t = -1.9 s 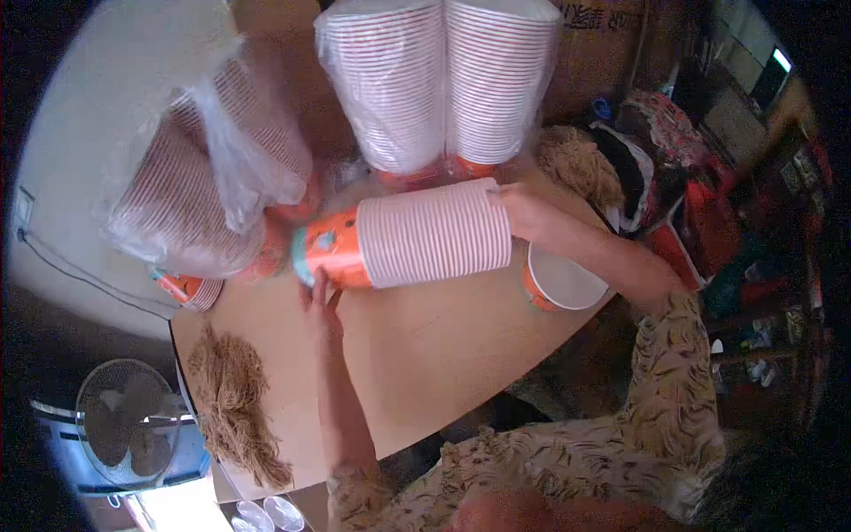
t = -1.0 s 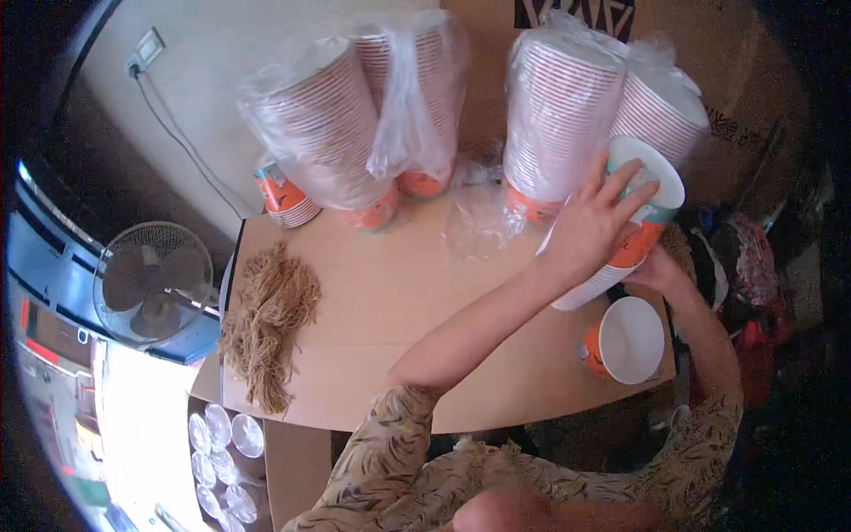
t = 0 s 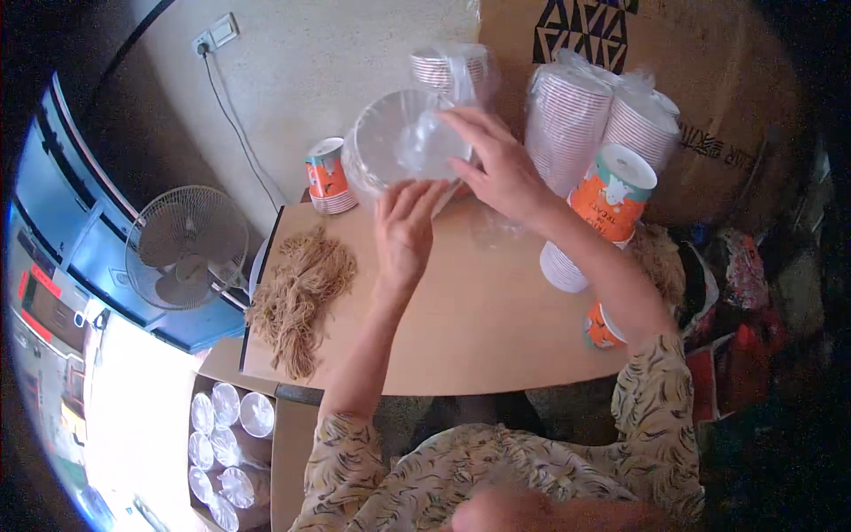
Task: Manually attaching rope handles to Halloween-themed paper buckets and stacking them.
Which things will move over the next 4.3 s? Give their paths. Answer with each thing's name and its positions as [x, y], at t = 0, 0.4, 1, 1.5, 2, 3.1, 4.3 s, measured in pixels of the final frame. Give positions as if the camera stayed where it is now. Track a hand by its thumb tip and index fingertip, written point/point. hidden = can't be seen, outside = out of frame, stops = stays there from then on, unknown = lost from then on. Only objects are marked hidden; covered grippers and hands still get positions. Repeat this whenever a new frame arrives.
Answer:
tall stack of orange Halloween paper buckets: [403, 149] [431, 199] [436, 251] [416, 259] [416, 263] [443, 243] [443, 243]
clear plastic sleeve bag: [399, 144] [429, 198] [440, 257] [418, 267] [414, 269] [401, 274] [389, 187]
left hand: [427, 207]/[442, 182] [453, 276]/[464, 251] [447, 342]/[448, 340] [468, 374]/[468, 366] [469, 349]/[486, 355] [334, 289]/[350, 291] [318, 130]/[297, 118]
right hand: [456, 157]/[442, 115] [471, 222]/[463, 212] [483, 352]/[480, 355] [488, 351]/[474, 365] [464, 378]/[464, 375] [467, 266]/[462, 275] [418, 95]/[414, 90]

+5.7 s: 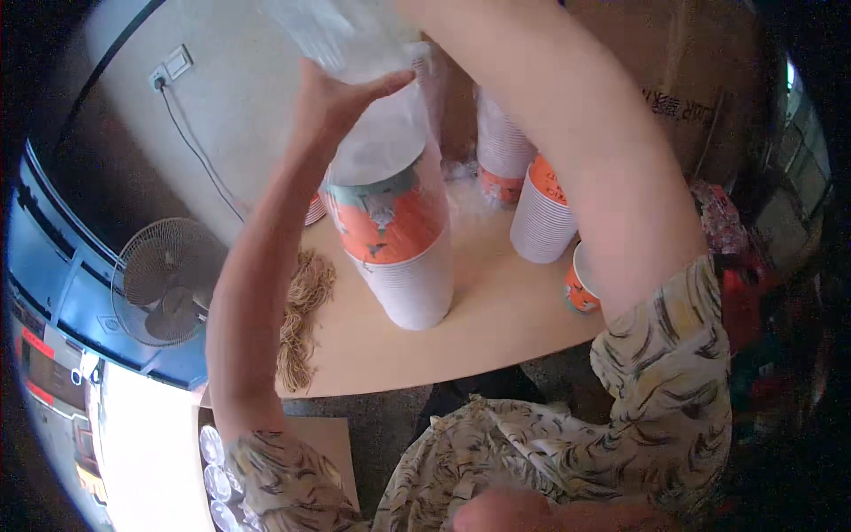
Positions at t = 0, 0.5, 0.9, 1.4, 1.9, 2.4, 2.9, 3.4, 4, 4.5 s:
tall stack of orange Halloween paper buckets: [396, 239] [396, 239] [396, 239] [415, 218] [407, 206] [391, 243] [397, 251] [378, 243] [384, 272] [387, 265]
clear plastic sleeve bag: [372, 86] [364, 105] [386, 106] [513, 75] [446, 155] [451, 161] stops
left hand: [403, 67]/[363, 36] [290, 32]/[284, 53] outside [410, 237]/[403, 187] [416, 219]/[387, 180] [382, 219]/[304, 186] [418, 304]/[371, 264] [336, 261]/[344, 244] [334, 265]/[352, 250] [337, 261]/[358, 247]
right hand: outside outside outside/[321, 1] [414, 40]/[423, 29] [453, 185]/[457, 174] [451, 239]/[435, 231] [457, 257]/[437, 239] [436, 290]/[434, 243] [418, 276]/[408, 245] [428, 271]/[421, 243]

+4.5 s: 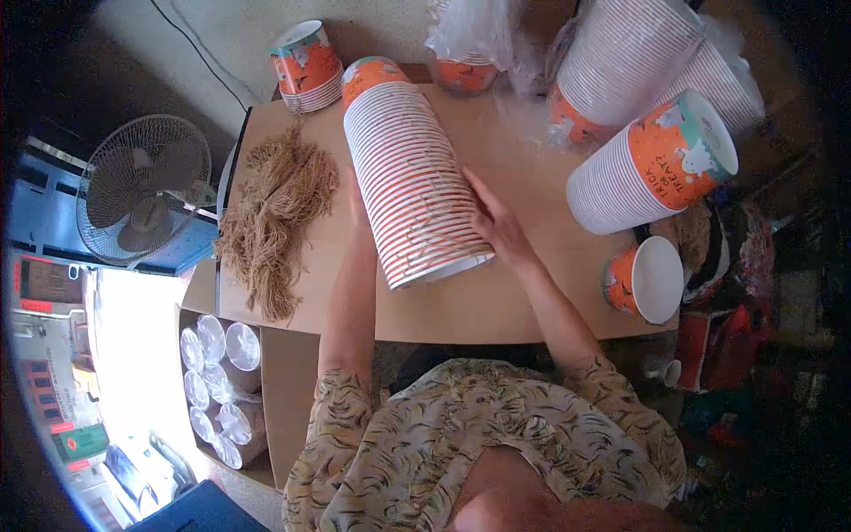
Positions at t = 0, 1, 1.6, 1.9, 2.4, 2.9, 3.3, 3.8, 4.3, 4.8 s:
tall stack of orange Halloween paper buckets: [411, 180] [439, 120] stops
orange paper bucket with rope handle: hidden [486, 186] [491, 189] [495, 184] [518, 218] [415, 272] [357, 269] [390, 270] [393, 275] [495, 221]
left hand: [347, 165]/[378, 148] [435, 178]/[421, 162] [467, 190]/[454, 159] [472, 183]/[461, 159] [467, 192]/[451, 168] [355, 287]/[351, 250] [348, 303]/[286, 261] [399, 300]/[345, 231] [411, 304]/[358, 213] [371, 281]/[397, 267]
right hand: [469, 220]/[465, 171] [517, 180]/[513, 175] [494, 168]/[485, 169] [480, 178]/[474, 177] [530, 231]/[531, 227] [481, 284]/[464, 277] [402, 322]/[394, 316] [431, 295]/[441, 251] [426, 299]/[388, 204] [564, 229]/[542, 179]

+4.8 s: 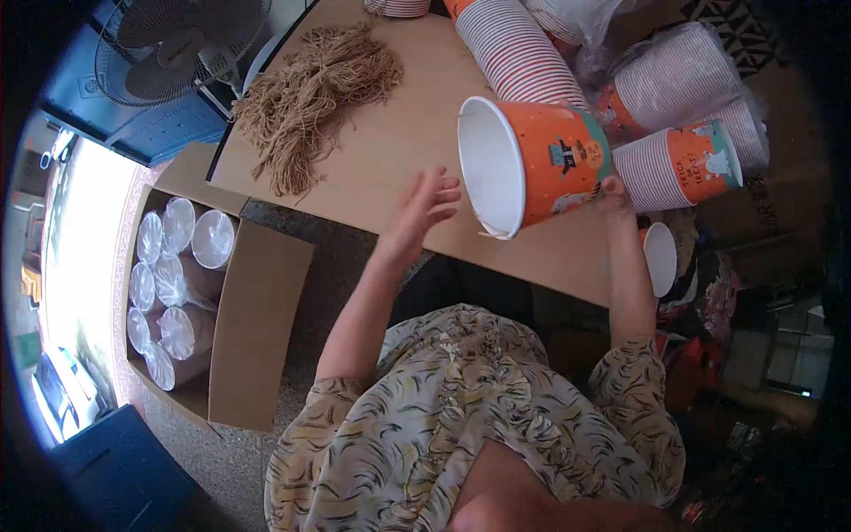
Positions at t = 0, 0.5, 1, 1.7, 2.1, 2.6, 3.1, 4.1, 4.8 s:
orange paper bucket with rope handle: [535, 165] [518, 169] [487, 169] [461, 178] [467, 154] [461, 147] [455, 145] [452, 145] [448, 144]
left hand: [426, 168]/[444, 170] [416, 172]/[425, 175] [417, 163]/[413, 142] [434, 142]/[431, 119] [432, 153]/[423, 137] [420, 188]/[413, 179] [432, 199]/[418, 173] [433, 196]/[432, 202] [417, 175]/[436, 176]
right hand: [598, 186]/[581, 145] [573, 186]/[556, 111] [526, 195]/[524, 111] [493, 213]/[476, 127] [475, 171]/[498, 101] [453, 153]/[478, 91] [456, 130]/[472, 91] [453, 149]/[471, 93] [462, 146]/[481, 83]

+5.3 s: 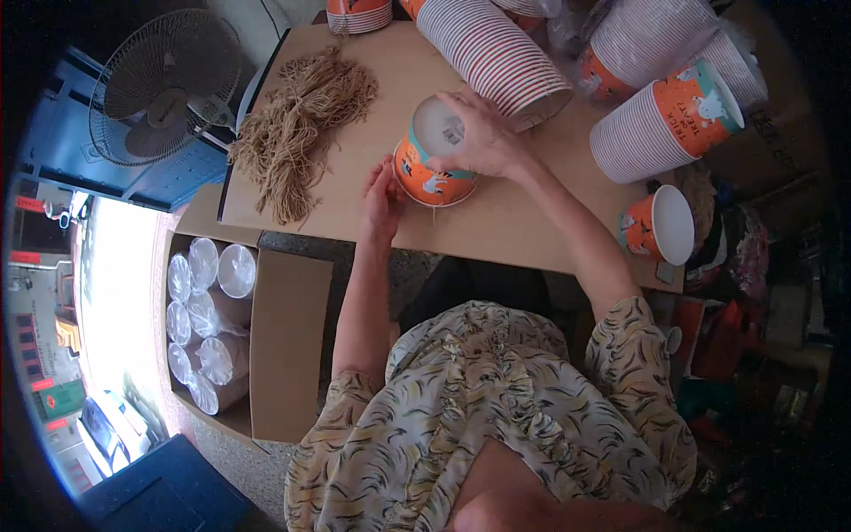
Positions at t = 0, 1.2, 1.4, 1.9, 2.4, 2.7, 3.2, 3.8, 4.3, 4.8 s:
orange paper bucket with rope handle: hidden hidden hidden hidden hidden hidden [537, 111] [532, 111] [565, 147] [567, 148]
left hand: [385, 162]/[394, 158] [422, 183]/[423, 187] [403, 188]/[405, 189] [432, 217]/[425, 207] [441, 213]/[439, 204] [497, 174]/[498, 167] [538, 81]/[542, 72] [534, 93]/[537, 81] [527, 91]/[534, 74] [512, 207]/[473, 149]
right hand: [433, 167]/[443, 94] [439, 167]/[443, 100] [430, 164]/[442, 97] [486, 197]/[489, 184] [492, 193]/[490, 180] [569, 122]/[562, 118] [559, 102]/[550, 106] [531, 98]/[526, 100] [591, 160]/[582, 148] [595, 210]/[589, 194]

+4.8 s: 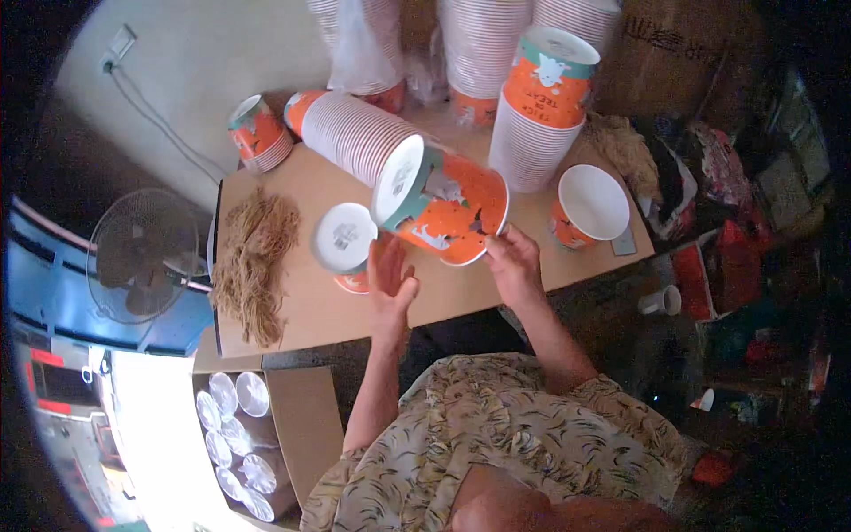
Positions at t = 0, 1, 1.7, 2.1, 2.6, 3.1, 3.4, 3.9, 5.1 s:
orange paper bucket with rope handle: [440, 201] [448, 277] [498, 262] [481, 285] [476, 257] [480, 219] [469, 226] [421, 218] [347, 217]
left hand: [411, 275]/[371, 240] [449, 313]/[400, 267] [403, 261]/[391, 243] [404, 258]/[404, 249] [399, 270]/[399, 252] [442, 309]/[432, 281] [436, 304]/[428, 290] [386, 303]/[376, 302] [319, 272]/[313, 264]
right hand: [490, 240]/[481, 228] [503, 304]/[495, 203] [561, 236]/[532, 207] [557, 240]/[522, 212] [559, 230]/[520, 205] [549, 210]/[517, 191] [544, 215]/[515, 195] [483, 213]/[457, 146] [327, 207]/[336, 155]

